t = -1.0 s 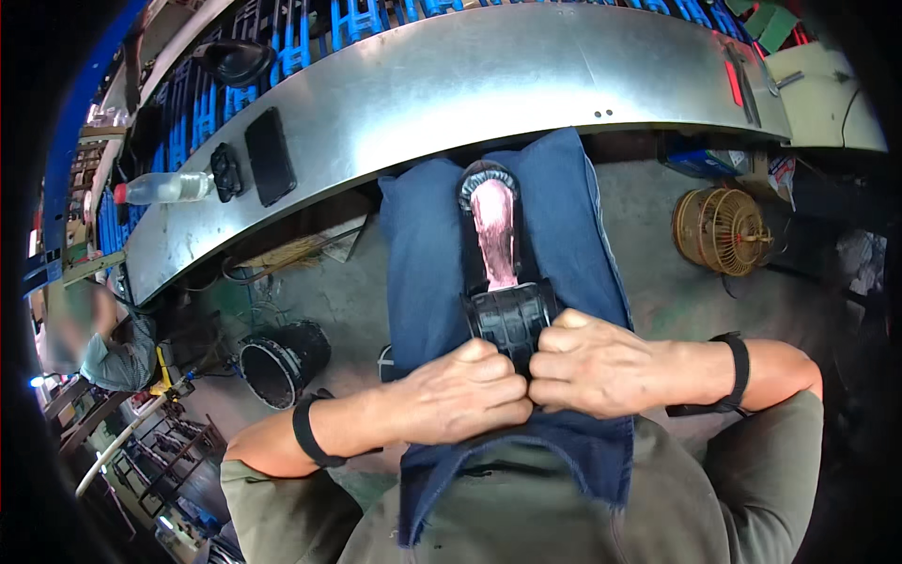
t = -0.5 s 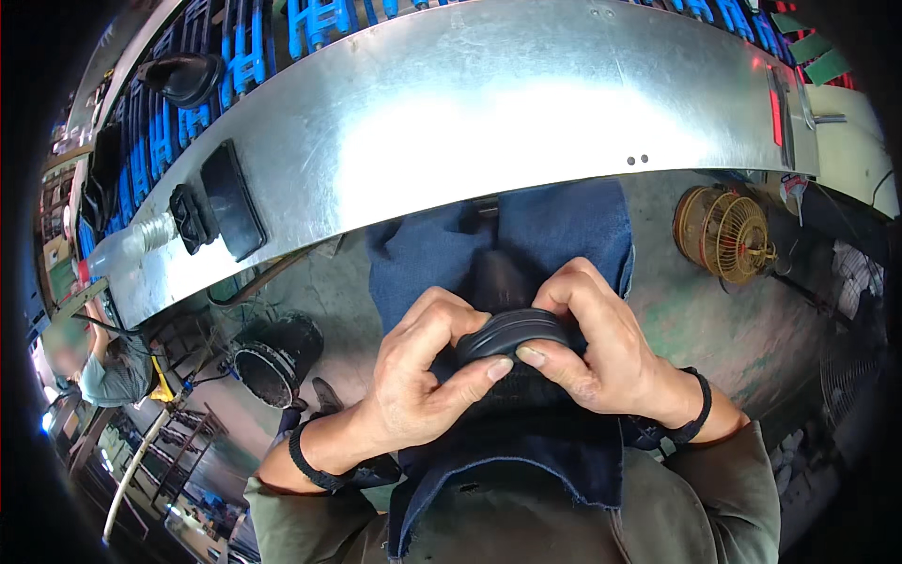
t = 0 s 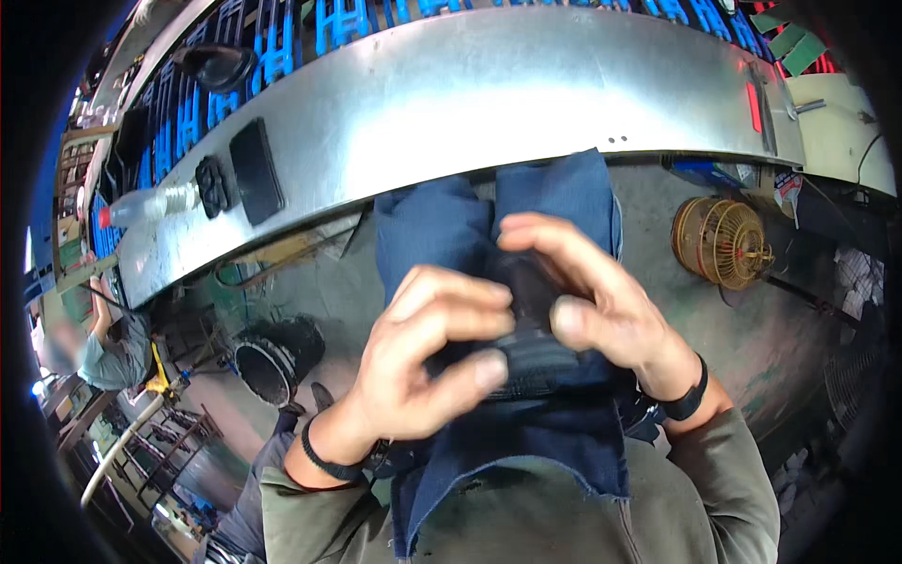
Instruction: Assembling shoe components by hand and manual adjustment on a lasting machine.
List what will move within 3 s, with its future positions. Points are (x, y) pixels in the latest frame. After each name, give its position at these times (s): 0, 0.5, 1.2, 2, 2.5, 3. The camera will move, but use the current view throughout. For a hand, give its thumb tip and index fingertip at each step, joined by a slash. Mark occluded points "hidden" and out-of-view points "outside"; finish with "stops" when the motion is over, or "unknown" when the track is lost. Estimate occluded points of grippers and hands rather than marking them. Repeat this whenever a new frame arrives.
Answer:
black shoe on a green last: (521, 299) (497, 471) (485, 415) (499, 321) (467, 302) (594, 257)
black rubber shoe sole: (527, 367) (498, 508) (465, 356) (484, 230) (466, 239) hidden
left hand: (503, 370)/(497, 327) (463, 504)/(498, 348) (496, 398)/(411, 308) (510, 275)/(446, 200) (331, 267)/(376, 220) (569, 314)/(561, 226)
right hand: (538, 323)/(513, 242) (541, 518)/(472, 441) (493, 417)/(466, 272) (504, 257)/(496, 181) (617, 313)/(596, 253) (676, 198)/(621, 194)

